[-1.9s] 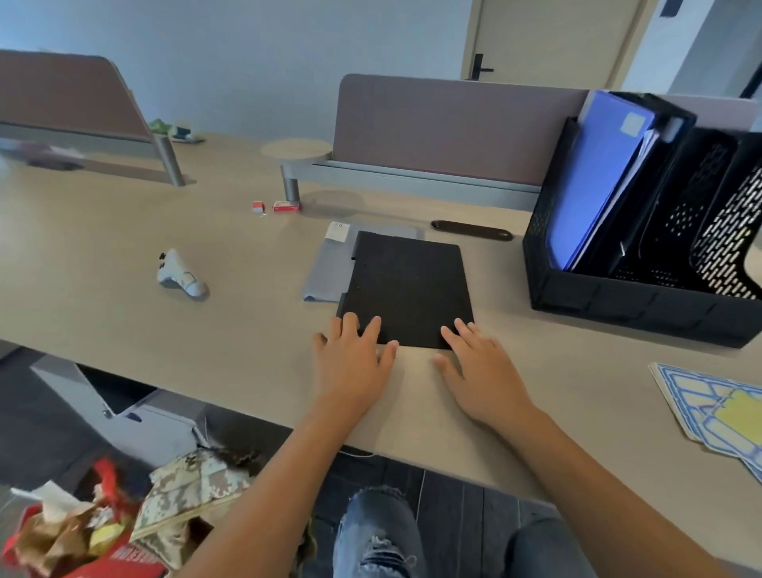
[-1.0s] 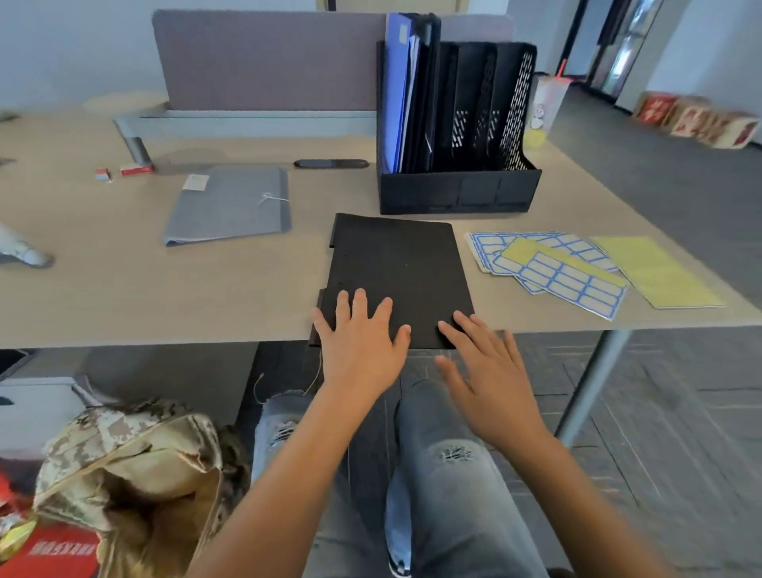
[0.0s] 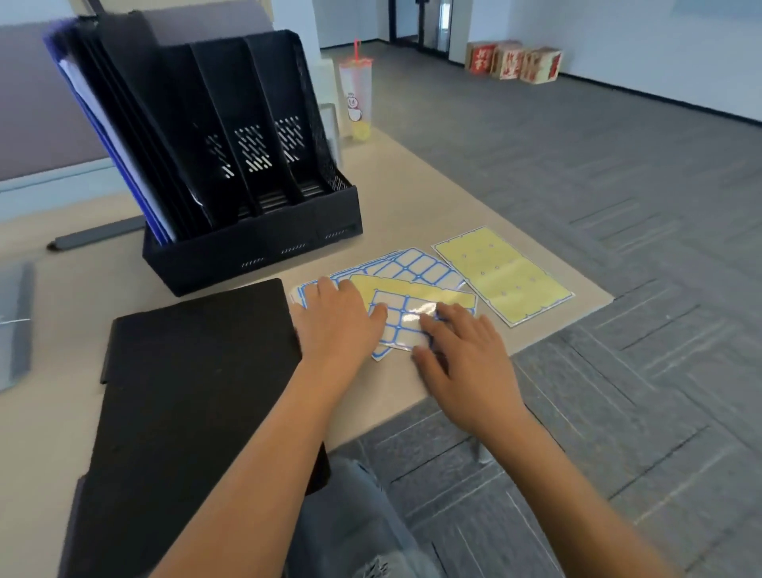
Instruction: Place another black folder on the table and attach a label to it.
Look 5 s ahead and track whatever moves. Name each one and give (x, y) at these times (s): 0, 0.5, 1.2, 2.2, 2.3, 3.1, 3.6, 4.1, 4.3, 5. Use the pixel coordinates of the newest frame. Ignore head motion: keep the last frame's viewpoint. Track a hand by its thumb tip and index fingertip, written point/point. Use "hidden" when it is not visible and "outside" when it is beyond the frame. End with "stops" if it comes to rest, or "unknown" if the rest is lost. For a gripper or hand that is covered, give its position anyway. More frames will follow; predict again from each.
partly used sheet of blue-bordered labels: (405, 312) (409, 304) (373, 302) (380, 358) (380, 355) (377, 325) (362, 346) (367, 355) (362, 355) (355, 355)
white label with blue border: hidden hidden hidden (327, 321) (334, 314) (345, 251) (349, 280) (360, 268) (361, 286) (357, 284)
left hand: (380, 300)/(346, 295) (382, 283)/(359, 270) (337, 301)/(327, 297) (326, 300)/(332, 297) (326, 302)/(327, 293) (322, 287)/(340, 272) (326, 294)/(349, 281) (338, 295)/(357, 281) (344, 295)/(362, 285) (326, 304)/(354, 293)
right hand: (421, 346)/(424, 324) (418, 348)/(419, 321) (385, 335)/(401, 291) (367, 298)/(367, 280) (369, 289)/(369, 290) (353, 280)/(356, 261) (359, 282)/(359, 274) (367, 286)/(371, 277) (368, 285)/(375, 280) (371, 290)/(367, 288)

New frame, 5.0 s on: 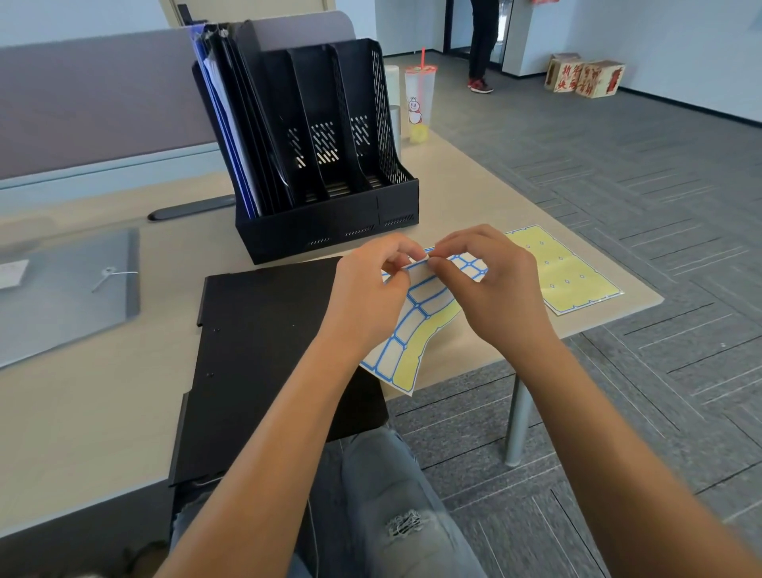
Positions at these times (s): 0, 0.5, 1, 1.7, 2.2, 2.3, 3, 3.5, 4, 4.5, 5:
black folder: (269, 358) (269, 358) (269, 358) (269, 358) (269, 358) (269, 358) (289, 349) (290, 375) (307, 388) (310, 397) (306, 355)
partly used sheet of blue-bordered labels: (413, 322) (409, 327) (444, 297) (412, 323) stops
white label with blue border: (427, 254) (432, 239) (484, 244) (489, 257) (379, 280) (355, 288) (326, 314) (319, 310) (330, 310) (332, 308) (336, 277)
left hand: (399, 269)/(425, 261) (398, 270)/(424, 249) (409, 261)/(422, 250) (479, 272)/(489, 255) (357, 294)/(365, 282) (331, 302)/(340, 289) (296, 349)/(271, 322) (305, 380)/(273, 347) (291, 324)/(270, 308) (300, 285)/(274, 288) (296, 220)/(270, 224)
right hand: (439, 260)/(436, 257) (443, 252)/(441, 255) (505, 240)/(501, 239) (498, 256)/(498, 256) (406, 278)/(398, 273) (377, 283)/(376, 277) (335, 306)/(337, 312) (326, 299)/(330, 303) (339, 300)/(340, 306) (343, 299)/(346, 306) (349, 271)/(351, 279)

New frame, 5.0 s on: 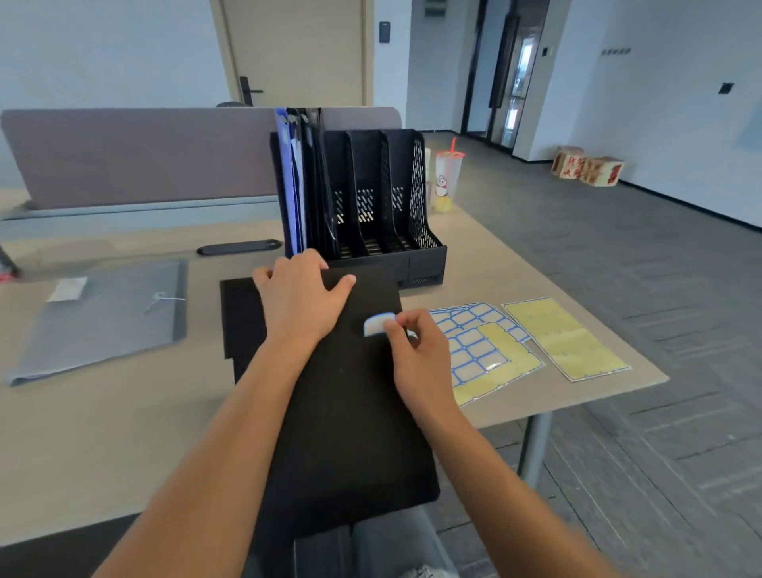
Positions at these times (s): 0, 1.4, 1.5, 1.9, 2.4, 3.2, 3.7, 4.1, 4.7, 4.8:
black folder: (339, 393) (327, 326) (329, 325) (320, 327) stops
white label with blue border: (380, 324) (429, 233) (419, 230) (417, 233) (410, 221) (407, 218) stops
left hand: (350, 272)/(327, 273) (346, 200)/(361, 183) (347, 200)/(367, 180) (353, 187)/(392, 168) (347, 195)/(398, 173) (390, 209)/(404, 180) (391, 209)/(405, 183) (389, 208)/(403, 184) (385, 201)/(401, 188) (382, 203)/(400, 187)
right hand: (392, 320)/(393, 327) (450, 231)/(445, 238) (441, 226)/(435, 237) (437, 231)/(435, 245) (427, 217)/(424, 229) stops

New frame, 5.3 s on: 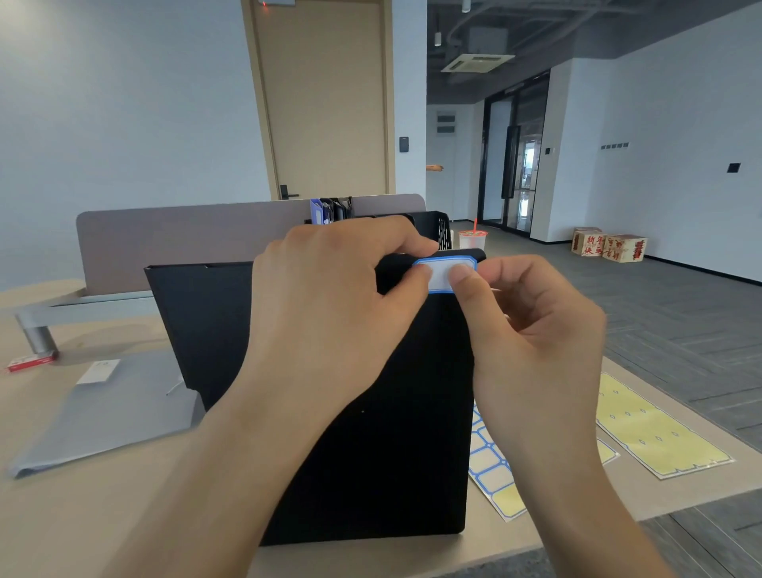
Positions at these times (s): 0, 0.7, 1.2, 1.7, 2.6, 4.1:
left hand: (426, 258)/(438, 239) (424, 260)/(436, 240) (428, 270)/(435, 242) (430, 268)/(431, 227) (433, 253)/(424, 253) (265, 382)/(154, 320)
right hand: (463, 268)/(462, 281) (463, 265)/(478, 274) (485, 273)/(510, 258) (474, 277)/(472, 281) (469, 269)/(465, 262) (433, 358)/(433, 346)

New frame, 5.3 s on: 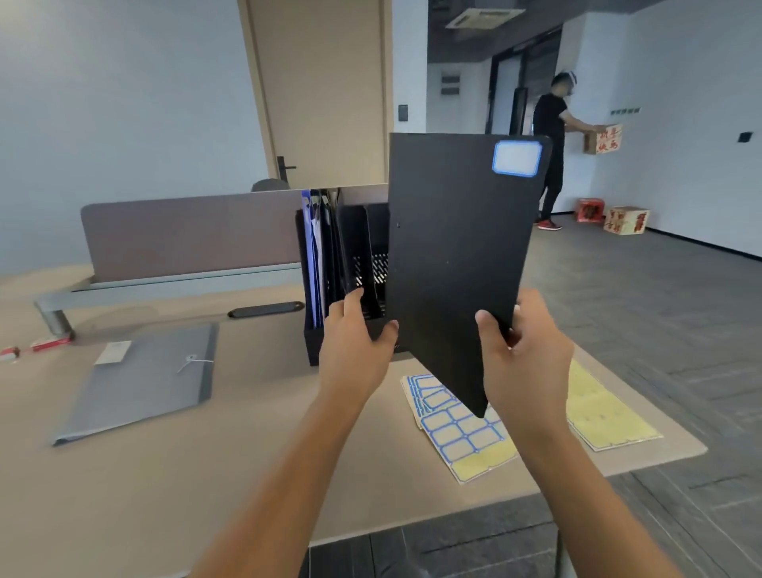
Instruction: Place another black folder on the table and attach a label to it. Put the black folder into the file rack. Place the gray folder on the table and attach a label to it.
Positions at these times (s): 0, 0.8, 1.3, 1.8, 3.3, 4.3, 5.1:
black folder: (458, 262) (361, 232) (350, 221) (344, 238) (347, 259) stops
gray string-tie folder: (143, 379) (143, 379) (143, 379) (143, 379) (143, 377) (191, 437) (295, 466)
white label with blue border: (517, 157) (372, 159) (350, 164) (343, 196) hidden hidden hidden
left hand: (392, 319)/(360, 286) (342, 365)/(338, 334) (343, 363)/(332, 327) (341, 363)/(333, 327) (157, 419)/(139, 403) (182, 493)/(175, 479) (361, 483)/(345, 457)
right hand: (485, 311)/(491, 308) (382, 257)/(388, 251) (362, 253)/(363, 244) (348, 279)/(351, 269) (215, 394)/(221, 370) (218, 516)/(236, 468) (422, 525)/(431, 472)

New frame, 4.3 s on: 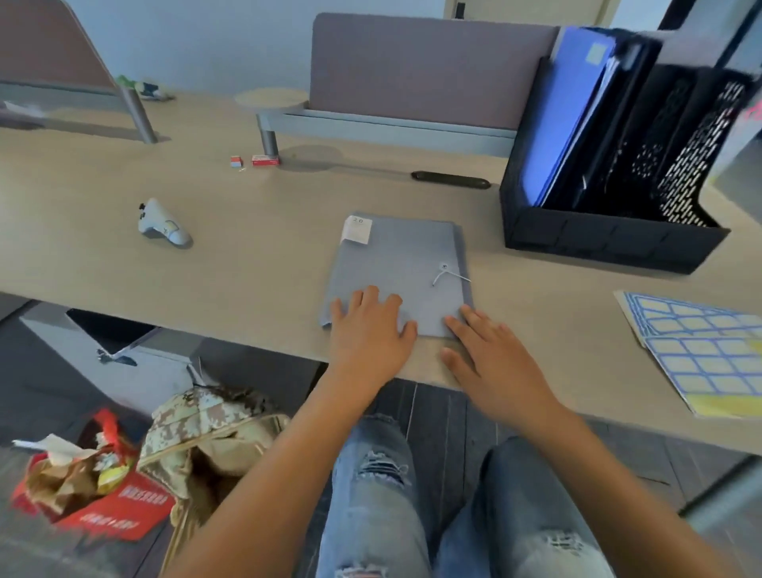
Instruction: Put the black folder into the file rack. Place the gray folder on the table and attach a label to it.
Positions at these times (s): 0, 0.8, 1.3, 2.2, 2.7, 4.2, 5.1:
gray string-tie folder: (399, 274) (502, 330) (487, 328) stops
partly used sheet of blue-bordered labels: (714, 375) (714, 375) (718, 374) (724, 389) (696, 398) (699, 352) (732, 365)
left hand: (411, 316)/(397, 303) (603, 372)/(577, 343) (705, 377)/(651, 345) (684, 357)/(696, 331) (722, 326)/(744, 313) (737, 330)/outside outside
right hand: (443, 346)/(448, 313) (673, 436)/(682, 392) outside/(757, 405) (745, 439)/(749, 413) outside outside outside

